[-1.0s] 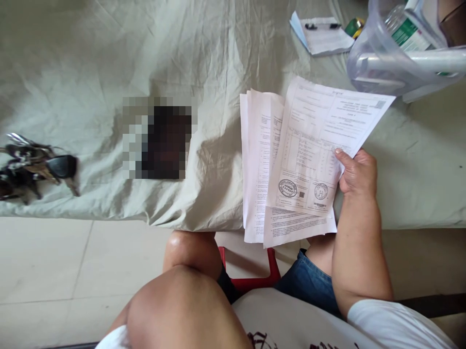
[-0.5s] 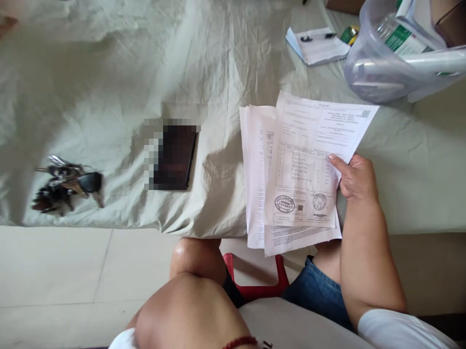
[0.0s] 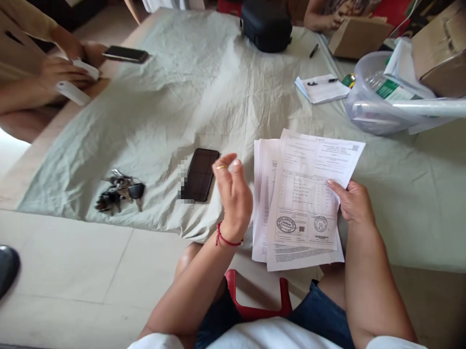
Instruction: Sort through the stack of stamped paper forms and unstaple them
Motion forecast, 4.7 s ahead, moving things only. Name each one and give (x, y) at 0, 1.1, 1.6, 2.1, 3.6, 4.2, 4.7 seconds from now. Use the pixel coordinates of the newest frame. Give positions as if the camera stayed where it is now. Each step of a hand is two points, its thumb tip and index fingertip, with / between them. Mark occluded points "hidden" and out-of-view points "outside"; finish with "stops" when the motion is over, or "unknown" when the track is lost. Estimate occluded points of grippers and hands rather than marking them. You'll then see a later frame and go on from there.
left hand: (239, 163)/(240, 160) (262, 173)/(256, 183) (258, 171)/(255, 183) (254, 172)/(253, 180) (253, 175)/(254, 188) (253, 175)/(251, 189) (252, 177)/(248, 189)

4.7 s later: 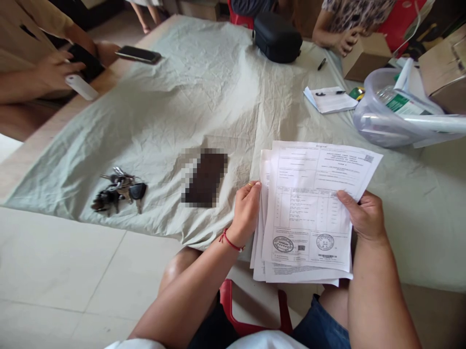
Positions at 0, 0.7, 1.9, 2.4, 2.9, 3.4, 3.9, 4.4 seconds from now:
stack of stamped paper forms: (311, 212) (306, 212) (309, 204) stops
right hand: (335, 192)/(335, 187) (330, 189)/(331, 185) (337, 183)/(340, 177) (336, 183)/(339, 178) (340, 182)/(343, 178) (337, 182)/(340, 179) stops

